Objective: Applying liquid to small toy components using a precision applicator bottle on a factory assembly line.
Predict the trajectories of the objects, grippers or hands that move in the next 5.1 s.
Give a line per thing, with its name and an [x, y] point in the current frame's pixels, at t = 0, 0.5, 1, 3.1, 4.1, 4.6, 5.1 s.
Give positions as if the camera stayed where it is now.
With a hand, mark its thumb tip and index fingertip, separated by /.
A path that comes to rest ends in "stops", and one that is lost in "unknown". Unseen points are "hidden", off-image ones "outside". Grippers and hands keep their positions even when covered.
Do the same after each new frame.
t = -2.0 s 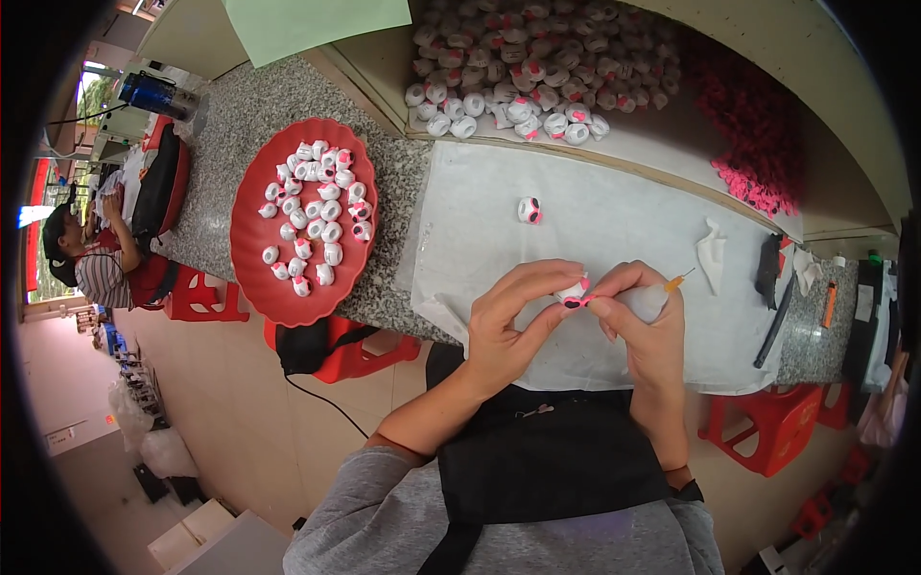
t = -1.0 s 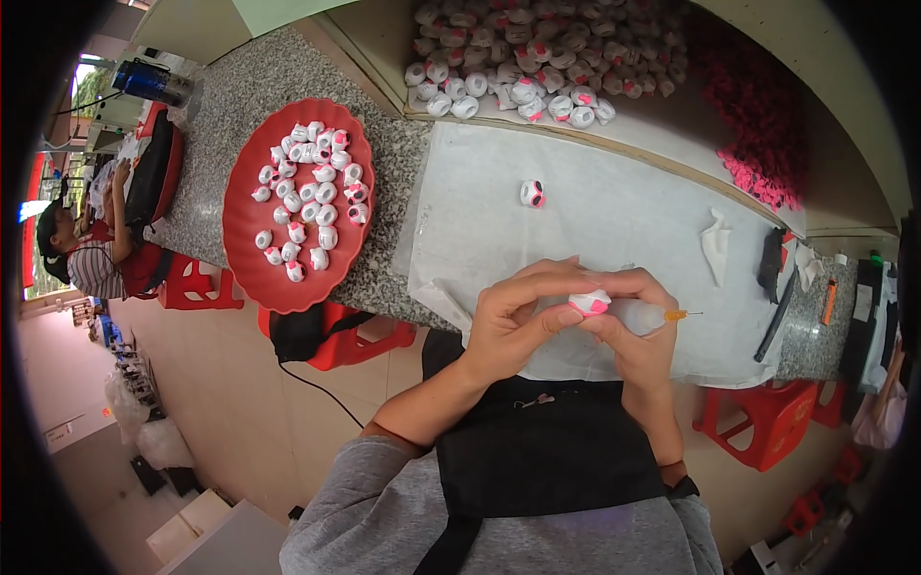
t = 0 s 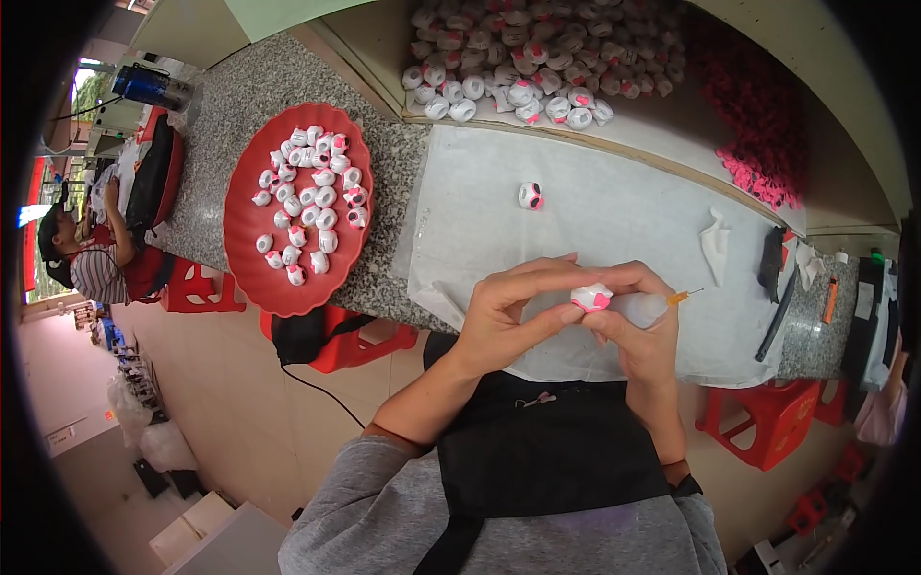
white cat toy head with pink sunglasses: [591, 298] [589, 302] [578, 273] hidden [581, 269] [590, 270] [561, 273]
translucent glue bottle with orange needle tip: [643, 308] [641, 310] [729, 264] [629, 328] [639, 284] [641, 297] [649, 257]
white tissue: [714, 244] [714, 244] [712, 241] [588, 263] [669, 212] stops
left hand: [574, 317]/[590, 279] [577, 322]/[589, 290] [570, 291]/[574, 256] [580, 291]/[572, 257] [570, 287]/[568, 255] [579, 285]/[585, 248] [558, 287]/[559, 263]
right hand: [587, 317]/[592, 280] [586, 329]/[589, 277] [722, 256]/[730, 245] [595, 285]/[607, 276] [588, 282]/[589, 257] [591, 299]/[604, 255] [630, 267]/[634, 239]

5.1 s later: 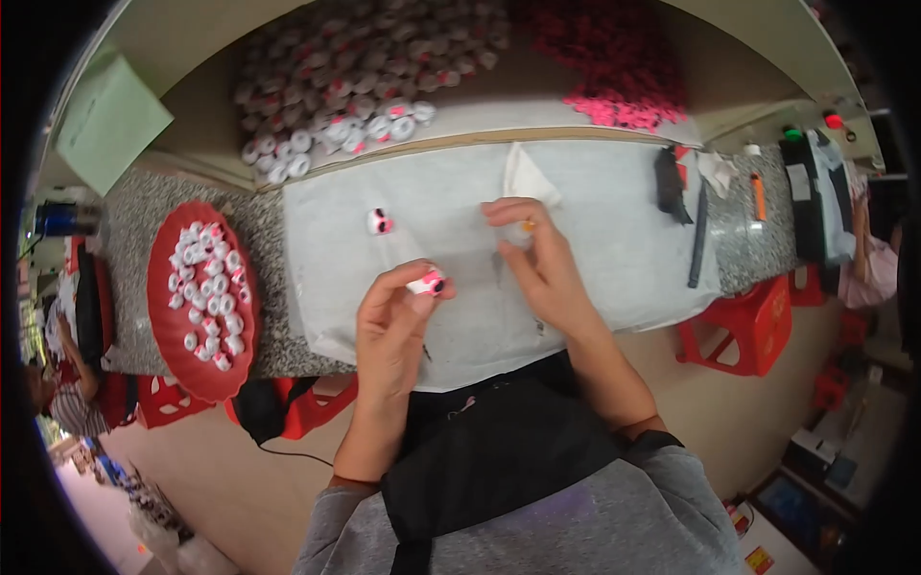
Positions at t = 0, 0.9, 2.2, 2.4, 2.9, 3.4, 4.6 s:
white cat toy head with pink sunglasses: [427, 283] [400, 282] [391, 326] [402, 336] [424, 297] [433, 306] [422, 308]
small red and grey sandpaper scrap: [681, 151] [687, 156] [511, 384] [475, 420] [449, 323] [429, 323] [455, 322]
left hand: [429, 298]/[423, 274] [401, 299]/[401, 262] [405, 346]/[386, 305] [415, 349]/[398, 315] [433, 317]/[416, 279] [435, 323]/[425, 293] [430, 326]/[414, 288]
right hand: [507, 249]/[499, 222] [699, 182]/[701, 167] [484, 347]/[465, 324] [493, 407]/[484, 403] [471, 314]/[473, 301] [453, 316]/[456, 309] [485, 307]/[483, 292]

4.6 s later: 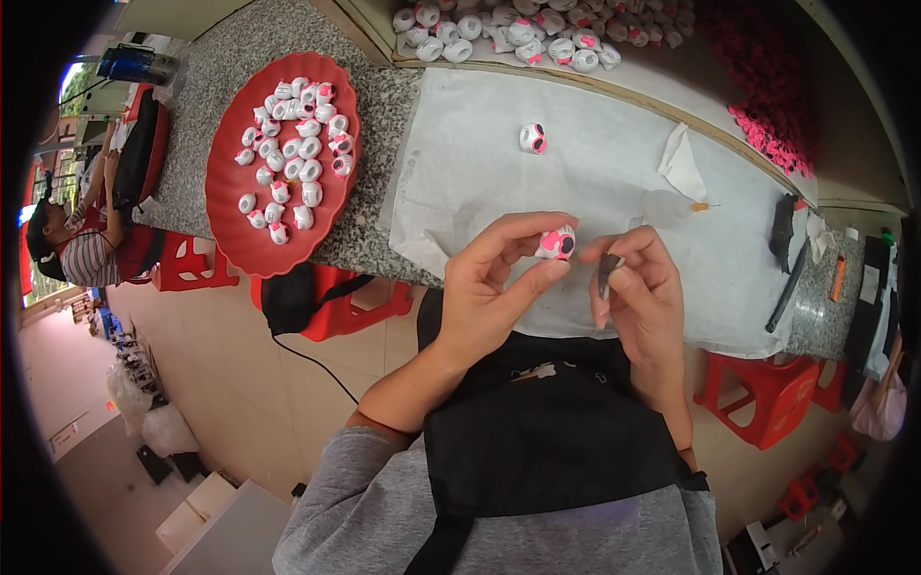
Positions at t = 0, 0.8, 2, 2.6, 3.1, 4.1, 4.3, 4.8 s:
small red and grey sandpaper scrap: [609, 270] [802, 214] [808, 237] stops
right hand: [619, 267]/[618, 252] [803, 223]/[804, 210] [591, 261]/[597, 250] [572, 256]/[578, 246] [574, 250]/[582, 245] stops

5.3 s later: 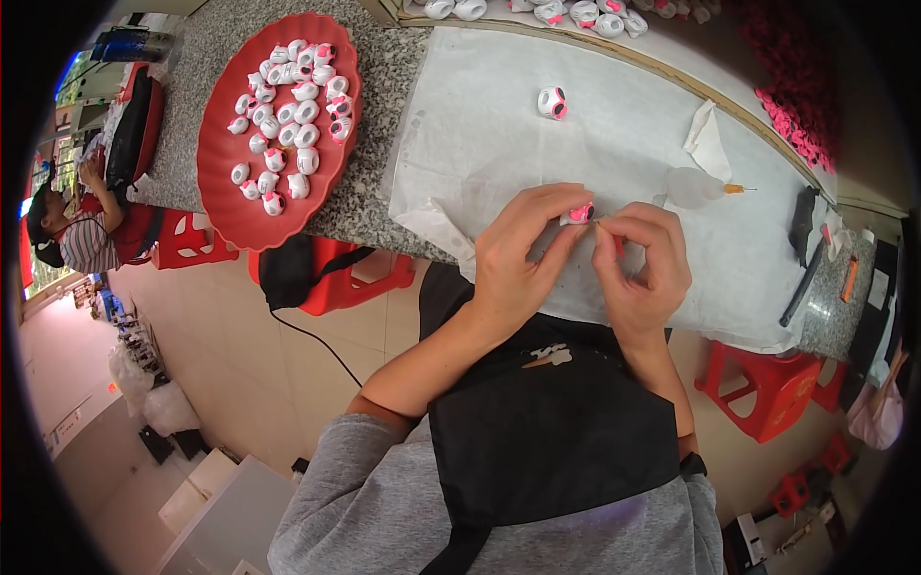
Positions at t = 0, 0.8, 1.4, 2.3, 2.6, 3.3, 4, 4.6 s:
white cat toy head with pink sunglasses: [577, 214] [553, 200] [553, 205] [557, 219] [522, 181] [612, 6] hidden hidden
translucent glue bottle with orange needle tip: [695, 187] [695, 187] [695, 187] [695, 187] [695, 187] [695, 187] [750, 251] [793, 363]
small red triangular scraper piece: [613, 240] [615, 237] [618, 229] [578, 210] [770, 245] [797, 226] stops
white cat toy head with pink bow: hidden hidden hidden hidden hidden hidden [635, 117] [661, 220]
left hand: [574, 228]/[579, 196] [548, 217]/[562, 157] [536, 213]/[560, 186] [547, 225]/[566, 199] [524, 188]/[540, 164] [608, 47]/[614, 13] [654, 142]/[659, 108] [651, 248]/[661, 200]
right hand: [602, 227]/[609, 220] [621, 244]/[626, 237] [616, 232]/[624, 225] [585, 230]/[588, 225] [761, 250]/[773, 243] [683, 212]/[724, 168] [742, 262]/[754, 208] [742, 388]/[824, 350]

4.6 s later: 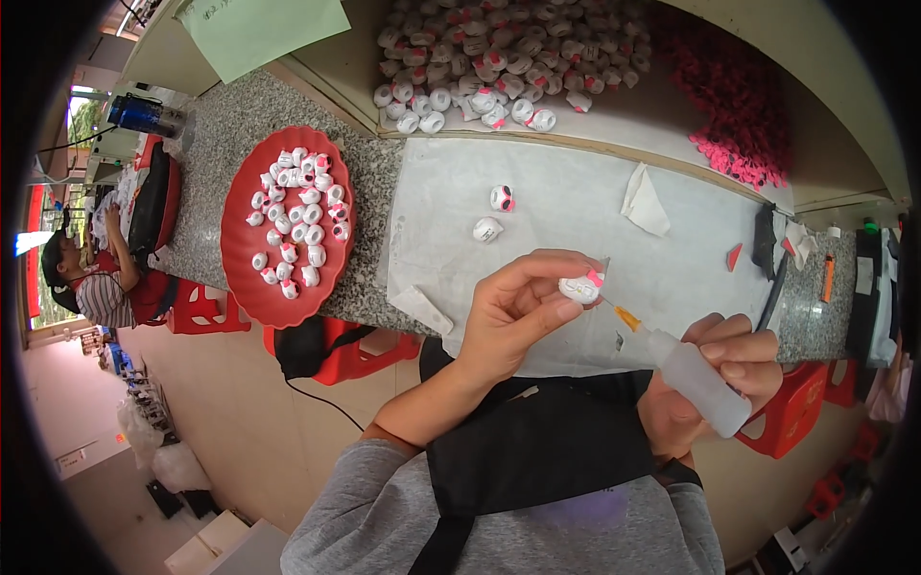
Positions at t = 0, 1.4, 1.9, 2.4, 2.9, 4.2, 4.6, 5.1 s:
translucent glue bottle with orange needle tip: [698, 382] [678, 401] [676, 401] [675, 396] [673, 395] [725, 154] [705, 133] [682, 284]
white cat toy head with pink bow: [581, 287] [587, 298] [585, 298] [588, 300] [590, 299] [545, 254] [550, 256] [557, 263]
left hand: [576, 311]/[580, 272] [581, 327]/[581, 277] [580, 326]/[579, 273] [582, 328]/[584, 274] [585, 328]/[587, 276] [548, 278]/[536, 222] [550, 285]/[543, 233] [558, 288]/[547, 241]
right hand: [656, 409]/[737, 366] [676, 440]/[704, 396] [669, 433]/[699, 398] [676, 426]/[700, 397] [685, 425]/[697, 396] [715, 163]/[733, 146] [701, 144]/[712, 134] [625, 286]/[637, 275]

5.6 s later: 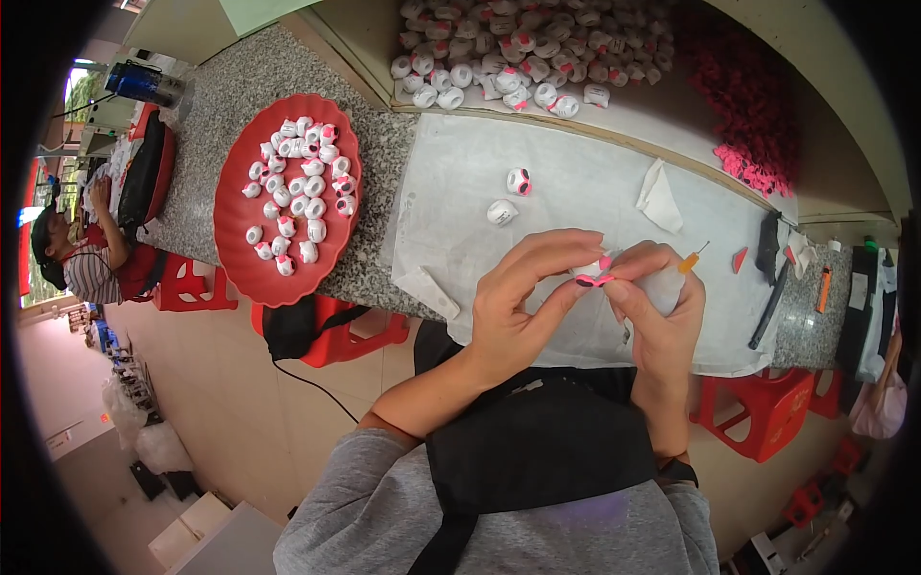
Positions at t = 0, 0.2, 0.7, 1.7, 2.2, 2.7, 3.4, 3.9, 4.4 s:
translucent glue bottle with orange needle tip: [663, 286] [663, 293] [647, 291] [654, 294] [650, 292] [634, 272] [634, 275] [637, 286] [649, 281]
white cat toy head with pink bow: [591, 267] [593, 269] [599, 290] [604, 302] [603, 299] [592, 264] [591, 267] [591, 282] [570, 262]
tiny pink toy sunglasses: [593, 280] [593, 280] [601, 303] [608, 312] [606, 309] [595, 268] [588, 277] [594, 292] [578, 274]
left hand: [580, 290]/[589, 254] [587, 298]/[591, 258] [583, 310]/[591, 267] [591, 321]/[603, 292] [593, 321]/[599, 284] [578, 270]/[583, 254] [577, 284]/[583, 243] [578, 303]/[581, 266] [565, 279]/[563, 243]
right hand: [606, 286]/[620, 278] [605, 288]/[620, 278] [591, 315]/[610, 261] [594, 326]/[617, 287] [595, 323]/[615, 283] [611, 270]/[595, 258] [598, 283]/[600, 256] [594, 303]/[601, 264] [609, 288]/[614, 246]

